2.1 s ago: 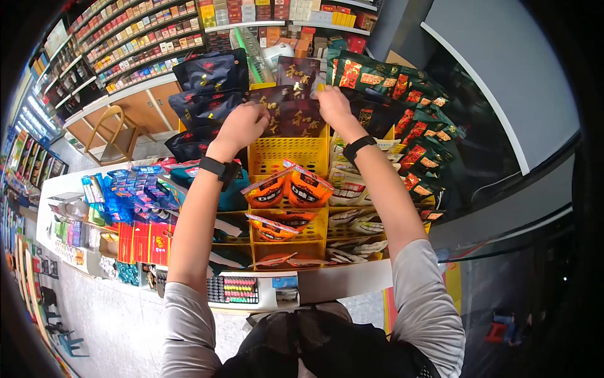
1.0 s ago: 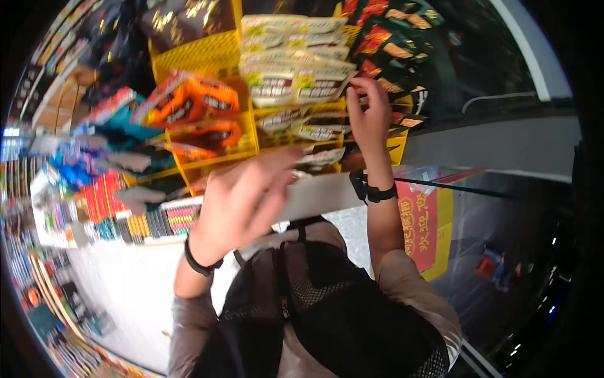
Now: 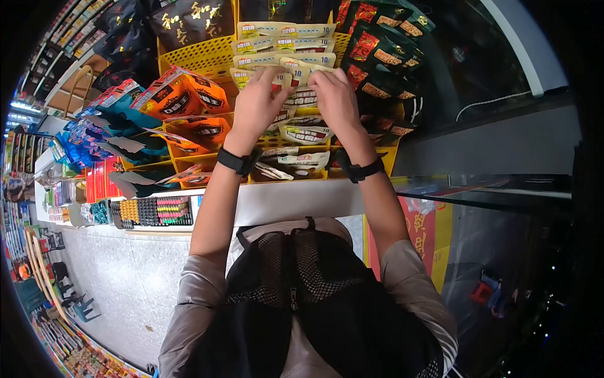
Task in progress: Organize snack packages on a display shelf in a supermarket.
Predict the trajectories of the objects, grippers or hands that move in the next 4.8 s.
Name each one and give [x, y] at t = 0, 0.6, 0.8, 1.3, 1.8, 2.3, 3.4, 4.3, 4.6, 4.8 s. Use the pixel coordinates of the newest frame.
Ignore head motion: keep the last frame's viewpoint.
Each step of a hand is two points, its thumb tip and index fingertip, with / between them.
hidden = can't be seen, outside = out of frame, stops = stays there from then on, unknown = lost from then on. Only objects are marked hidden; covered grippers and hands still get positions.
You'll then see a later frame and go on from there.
cream betel nut packet: [264, 81] [268, 88] [269, 90] [249, 111] [266, 92] [259, 91] [289, 96] [268, 82] [265, 76] [268, 75]
cream betel nut packet: [304, 87] [309, 82] [311, 80] [315, 76] [311, 73] [318, 92] [321, 92] [315, 91] [321, 87] [317, 86]
left hand: [285, 87]/[280, 73] [254, 76]/[250, 65] [251, 85]/[243, 79] [214, 124]/[210, 122] [240, 84]/[244, 77] [238, 94]/[233, 90] [266, 87]/[261, 85] [270, 101]/[254, 63] [280, 100]/[254, 53] [284, 102]/[254, 54]
right hand: [318, 86]/[315, 83] [282, 64]/[280, 63] [284, 65]/[287, 59] [275, 82]/[274, 77] [337, 77]/[343, 74] [342, 94]/[341, 87] [339, 94]/[336, 89] [337, 94]/[334, 90] [345, 90]/[344, 87] [340, 88]/[338, 84]

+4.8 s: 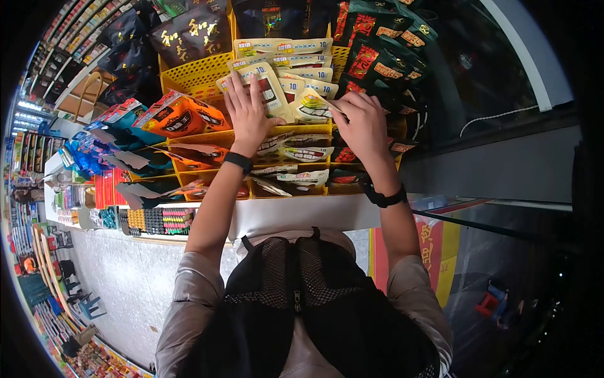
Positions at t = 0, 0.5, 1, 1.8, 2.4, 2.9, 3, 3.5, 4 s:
cream betel nut packet: [267, 92] [267, 98] [266, 94] [257, 95] [261, 97] [264, 98] [267, 99] [270, 91] [302, 107]
cream betel nut packet: [312, 106] [304, 99] [301, 105] [300, 102] [301, 103] [296, 106] [297, 110] [293, 110] [296, 75]
left hand: [282, 119]/[250, 73] [275, 121]/[250, 70] [276, 121]/[253, 74] [275, 118]/[267, 94] [294, 117]/[277, 114] [271, 101]/[264, 88] [269, 97]/[266, 89] [267, 102]/[264, 93] [291, 109]/[286, 97]
right hand: [334, 109]/[332, 104] [329, 99]/[326, 96] [321, 104]/[319, 100] [321, 99]/[321, 101] [319, 101]/[316, 98] [307, 104]/[313, 102] [304, 112]/[313, 110] [301, 108]/[312, 104] [320, 82]/[318, 72]

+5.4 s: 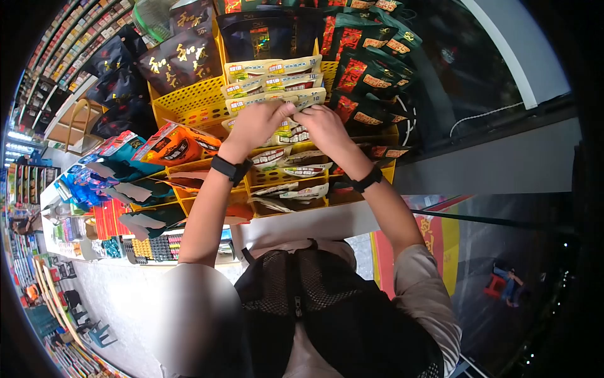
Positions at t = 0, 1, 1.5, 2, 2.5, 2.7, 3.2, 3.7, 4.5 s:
cream betel nut packet: [293, 115] [272, 88] [294, 114] [284, 128] [265, 127] [257, 125] [261, 128] [256, 129] [256, 132]
left hand: [293, 110]/[282, 115] [287, 122]/[277, 115] [257, 108]/[254, 96] [269, 109]/[257, 106] [254, 133]/[248, 150] [269, 138]/[264, 146] [260, 146]/[261, 142] [267, 153]/[265, 152] [422, 329]/[466, 338]
right hand: [307, 120]/[299, 118] [295, 76]/[289, 72] [327, 108]/[325, 103] [314, 117]/[305, 110] [287, 124]/[276, 114] [280, 122]/[268, 113] [277, 120]/[263, 117] [269, 124]/[267, 124] [272, 127]/[264, 126]

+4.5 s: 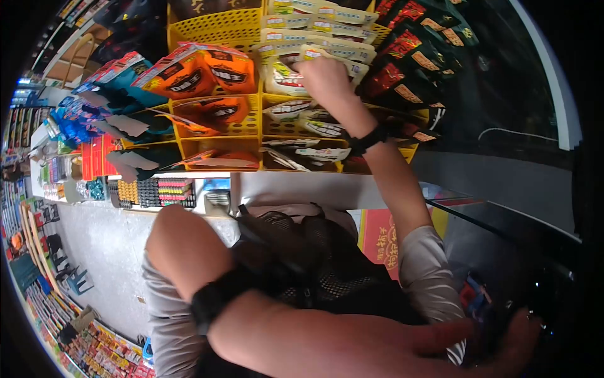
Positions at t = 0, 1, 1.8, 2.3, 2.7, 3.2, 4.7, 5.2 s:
cream betel nut packet: [323, 127] [300, 127] [351, 107] [323, 117] [308, 119] [336, 97] [314, 116] [311, 112]
cream betel nut packet: [286, 110] [286, 110] [294, 114] [291, 112] [290, 107] [312, 121] [298, 118] [298, 118]
left hand: [483, 330]/[527, 338] [271, 139]/[268, 129] [274, 116]/[271, 113] [276, 114]/[272, 111] [298, 130]/[291, 117] [288, 123]/[288, 117] [303, 171]/[306, 156] [330, 143]/[329, 129]
right hand: [306, 74]/[297, 71] [314, 132]/[307, 128] [390, 131]/[393, 122] [356, 124]/[352, 114] [314, 111]/[315, 100] [374, 109]/[372, 94] [332, 108]/[330, 99] [332, 112]/[329, 107]

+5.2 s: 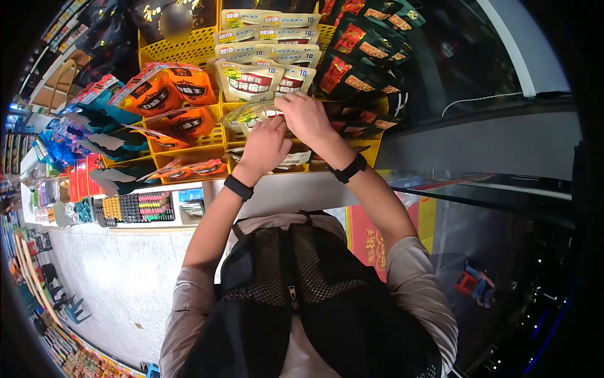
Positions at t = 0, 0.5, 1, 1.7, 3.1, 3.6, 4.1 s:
cream betel nut packet: [265, 113] [264, 113] [275, 120] [289, 122] stops
cream betel nut packet: [296, 158] [296, 158] [296, 158] [269, 156] [296, 160] [257, 163] [285, 127]
cream betel nut packet: hidden hidden hidden [253, 165] hidden hidden [256, 153]
left hand: [287, 140]/[285, 128] [295, 138]/[291, 135] [281, 142]/[276, 138] [245, 171]/[245, 167] [296, 164]/[296, 155] [251, 169]/[250, 163] [241, 167]/[243, 162]
right hand: [285, 111]/[282, 107] [288, 107]/[283, 105] [290, 123]/[287, 119] [283, 153]/[275, 145] [312, 159]/[314, 155] [265, 150]/[261, 140] [342, 144]/[337, 139]

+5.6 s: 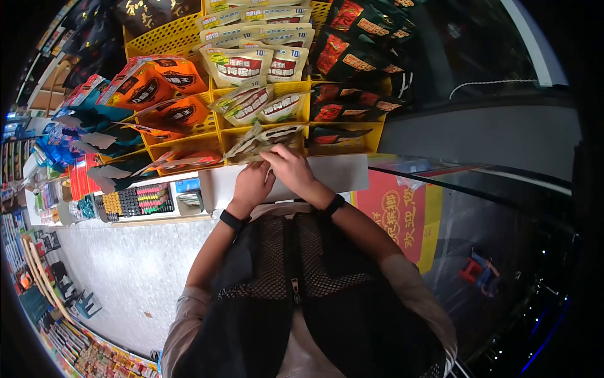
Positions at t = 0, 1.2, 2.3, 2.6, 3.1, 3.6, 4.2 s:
cream betel nut packet: [276, 140] [287, 158] [287, 158] hidden hidden hidden hidden
dark green snack packet: [336, 136] [394, 141] [472, 192] [464, 218] [429, 162] [395, 146] [401, 141]
dark green snack packet: hidden [356, 139] [345, 144] [364, 119] [371, 108] [350, 94] [342, 89]
left hand: [270, 175]/[268, 164] [341, 140]/[352, 112] [330, 146]/[328, 140] [345, 113]/[341, 108] [348, 102]/[354, 98] [344, 118]/[334, 84] [331, 121]/[315, 84]
right hand: [273, 166]/[262, 151] [356, 149]/[370, 123] [424, 155]/[433, 151] [431, 180]/[439, 177] [395, 149]/[400, 145] [371, 134]/[380, 123] [383, 120]/[381, 119]

